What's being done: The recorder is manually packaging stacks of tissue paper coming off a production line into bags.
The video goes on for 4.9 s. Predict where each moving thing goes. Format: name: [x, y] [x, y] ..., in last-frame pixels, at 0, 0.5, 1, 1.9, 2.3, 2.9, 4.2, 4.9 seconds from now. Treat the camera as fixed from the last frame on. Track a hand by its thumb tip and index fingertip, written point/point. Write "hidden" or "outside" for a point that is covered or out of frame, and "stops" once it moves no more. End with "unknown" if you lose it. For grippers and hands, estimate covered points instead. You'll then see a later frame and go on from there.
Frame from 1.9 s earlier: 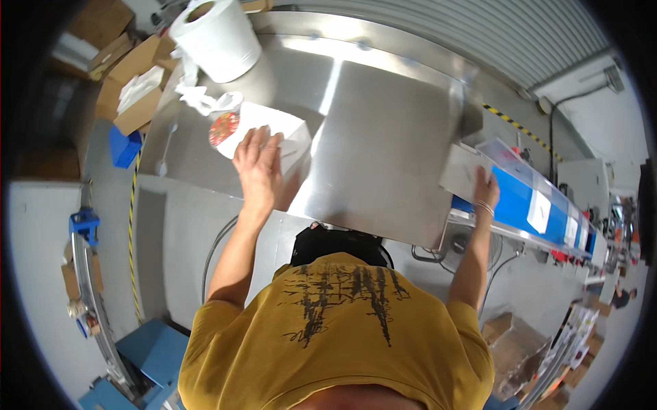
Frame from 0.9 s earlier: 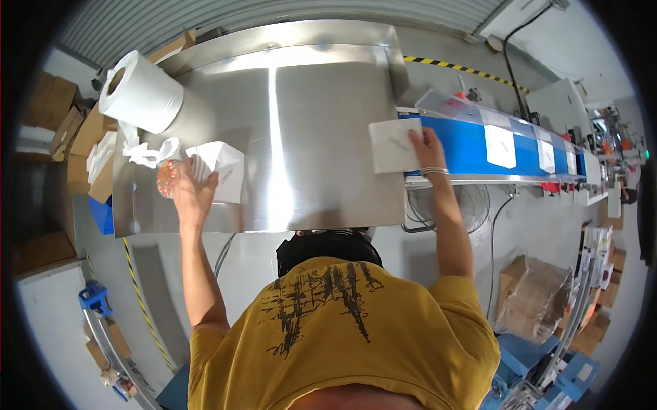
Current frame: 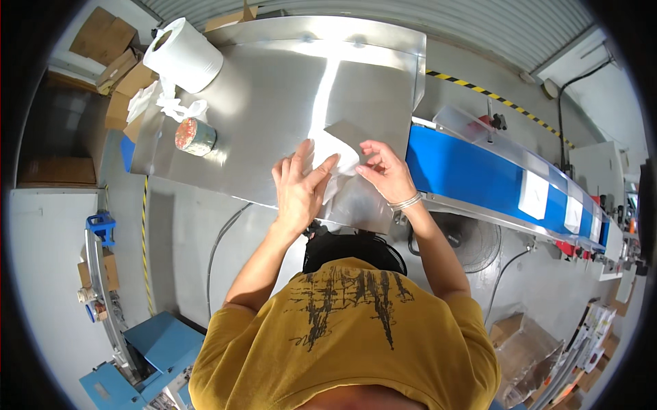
short stack of white tissues: [324, 164] [324, 157] [325, 158] [321, 152] [312, 144] [325, 150] [536, 193] hidden
small white tissue bundle: [347, 159] [347, 170] [470, 168] [548, 201] [548, 201] [548, 201] hidden hidden
small white tissue bundle: hidden hidden hidden [448, 167] [502, 185] [502, 185] [502, 185] hidden
small white tissue bundle: hidden hidden hidden hidden [324, 154] [469, 165] [579, 227] hidden
left hand: [324, 176]/[335, 158] [327, 178]/[330, 159] [315, 170]/[322, 152] [309, 166]/[312, 148] [311, 170]/[315, 155] [309, 166]/[312, 149] [373, 189]/[381, 171] [365, 345]/[376, 348]
right hand: [359, 170]/[363, 145] [355, 173]/[354, 154] [482, 169]/[501, 168] [465, 161]/[474, 161] [341, 166]/[339, 140] [474, 158]/[485, 159] [488, 234]/[508, 239] [293, 312]/[299, 311]

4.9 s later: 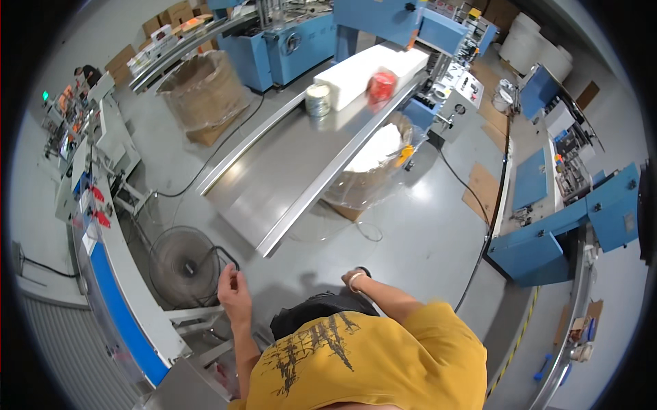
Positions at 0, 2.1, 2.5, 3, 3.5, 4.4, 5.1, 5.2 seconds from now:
long row of folded white tissues: [354, 75] [364, 62] [362, 62] [361, 63] [353, 70] [335, 92] [343, 95] [340, 96]
pale round tin weight: [318, 99] [318, 99] [318, 99] [318, 99] [318, 99] [318, 99] [329, 134] [338, 125]
left hand: [238, 275]/[230, 265] [322, 88]/[306, 104] [322, 89]/[307, 105] [322, 88]/[307, 106] [319, 90]/[305, 106] [282, 128]/[268, 140] [290, 125]/[277, 136] [289, 127]/[276, 138]
right hand: [350, 287]/[346, 283] [375, 53]/[374, 53] [374, 55]/[373, 55] [372, 58]/[373, 60] [358, 65]/[364, 66] [347, 94]/[354, 89] [327, 155]/[320, 129] [339, 142]/[330, 116]

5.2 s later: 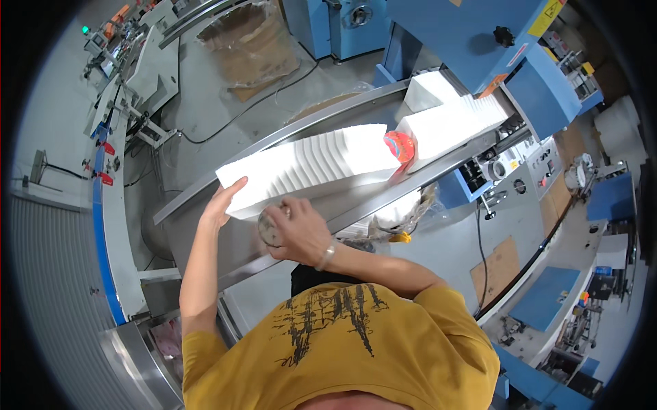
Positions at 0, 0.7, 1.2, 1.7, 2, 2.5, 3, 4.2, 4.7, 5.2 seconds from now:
long row of folded white tissues: [308, 167] [306, 172] [274, 186] [267, 203] [265, 201] [141, 311] [154, 379] [139, 380] stops
pale round tin weight: [273, 225] [409, 103] [409, 103] [409, 103] [409, 103] hidden hidden hidden hidden hidden
small white tissue bundle: hidden hidden hidden hidden hidden hidden hidden [79, 353] [94, 343] [58, 283]
left hand: [245, 179]/[243, 174] [243, 184]/[237, 182] [222, 196]/[219, 190] [226, 217]/[225, 209] [224, 226]/[221, 218] [142, 343]/[138, 332] [157, 402]/[168, 402] [132, 347]/[126, 348] stops
right hand: [278, 237]/[277, 200] [383, 111]/[397, 112] [326, 160]/[344, 163] [310, 183]/[311, 169] [316, 181]/[318, 162] [142, 279]/[139, 255] [133, 359]/[132, 352] [128, 337]/[125, 342] [121, 319]/[123, 318] [126, 326]/[119, 330]

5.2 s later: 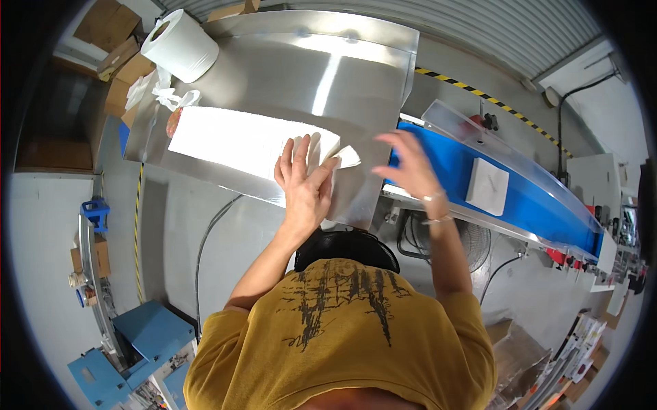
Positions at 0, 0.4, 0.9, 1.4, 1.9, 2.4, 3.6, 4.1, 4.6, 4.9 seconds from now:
long row of folded white tissues: [254, 142] [253, 141] [249, 138] [247, 139] [244, 140] [240, 138] [236, 138] [229, 138] stops
small white tissue bundle: [347, 157] [428, 159] [503, 187] [503, 187] [503, 187] [503, 187] hidden hidden hidden hidden
small white tissue bundle: hidden hidden [340, 160] [469, 175] [523, 200] [523, 200] [523, 200] hidden hidden hidden
small white tissue bundle: hidden hidden hidden [274, 145] [394, 155] [549, 217] [549, 217] [549, 217] [549, 217] hidden
small white tissue bundle: hidden hidden hidden hidden hidden [268, 148] [521, 207] stops
small white tissue bundle: hidden hidden hidden hidden hidden hidden [434, 156] [516, 200] stops
small white tissue bundle: hidden hidden hidden hidden hidden hidden hidden [260, 151] [443, 171] [443, 171]
small white tissue bundle: hidden hidden hidden hidden hidden hidden hidden hidden [290, 148] [334, 153]
left hand: [325, 176]/[335, 160] [316, 171]/[317, 147] [317, 175]/[321, 157] [306, 173]/[312, 155] [299, 168]/[298, 148] [301, 172]/[305, 155] [283, 168]/[286, 147] [282, 169]/[283, 151] [275, 170]/[282, 153] [268, 165]/[270, 145]
right hand: [382, 169]/[386, 139] [443, 152]/[445, 155] [348, 163]/[342, 142] [443, 160]/[468, 148] [417, 150]/[421, 149] [334, 162]/[331, 133] [448, 152]/[458, 157] [333, 156]/[335, 142] [343, 158]/[345, 128] [356, 147]/[357, 138]

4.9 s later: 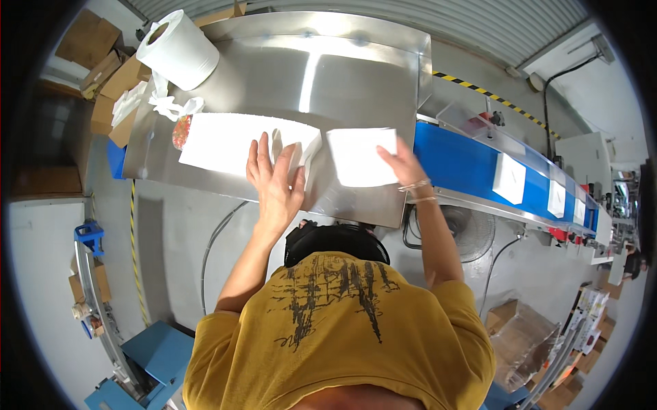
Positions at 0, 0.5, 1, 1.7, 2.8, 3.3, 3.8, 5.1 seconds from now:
long row of folded white tissues: [249, 147] [244, 146] [245, 146] [242, 144] [232, 140] [233, 142] [228, 141] [227, 142]
small white tissue bundle: [362, 157] [453, 158] [453, 158] [453, 158] [453, 158] hidden hidden hidden
small white tissue bundle: hidden [310, 148] [435, 148] [565, 205] [565, 205] [565, 205] [565, 205] hidden
small white tissue bundle: hidden hidden hidden [397, 145] [526, 184] [526, 184] [526, 184] hidden
small white tissue bundle: hidden hidden hidden hidden [225, 140] [387, 148] [537, 185] [537, 185]
small white tissue bundle: hidden hidden hidden hidden hidden hidden [253, 144] [527, 178]
left hand: [297, 172]/[299, 152] [298, 176]/[305, 157] [287, 172]/[288, 150] [279, 172]/[277, 148] [272, 172]/[278, 151] [263, 166]/[261, 144] [266, 170]/[272, 153] [247, 161]/[242, 140]
right hand: [378, 149]/[376, 140] [366, 160]/[370, 129] [446, 145]/[454, 148] [418, 140]/[420, 142] [400, 148]/[409, 127] [411, 139]/[413, 143] [304, 156]/[300, 129] [419, 145]/[424, 137]

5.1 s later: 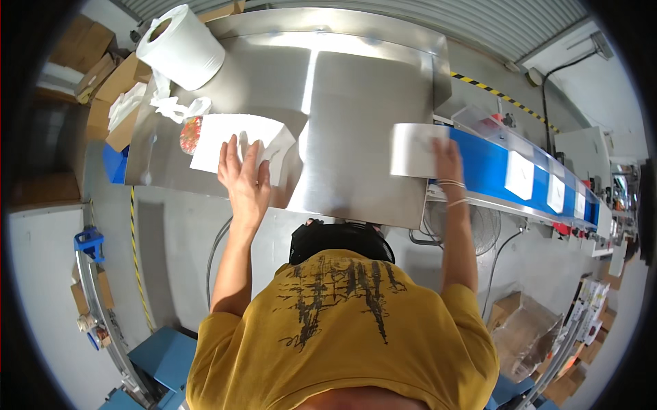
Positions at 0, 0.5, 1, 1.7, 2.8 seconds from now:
small white tissue bundle: [419, 150] [491, 167] stops
small white tissue bundle: hidden [287, 148] [439, 147] [515, 171] [515, 171]
small white tissue bundle: hidden hidden hidden [325, 144] [532, 183]
left hand: [264, 165]/[258, 144] [269, 169]/[272, 153] [252, 164]/[251, 144] [246, 158]/[242, 140] [237, 161]/[234, 140]
right hand: [432, 145]/[435, 136] [309, 152]/[302, 124] [451, 150]/[454, 145] [339, 134]/[341, 130] [449, 147]/[460, 136]

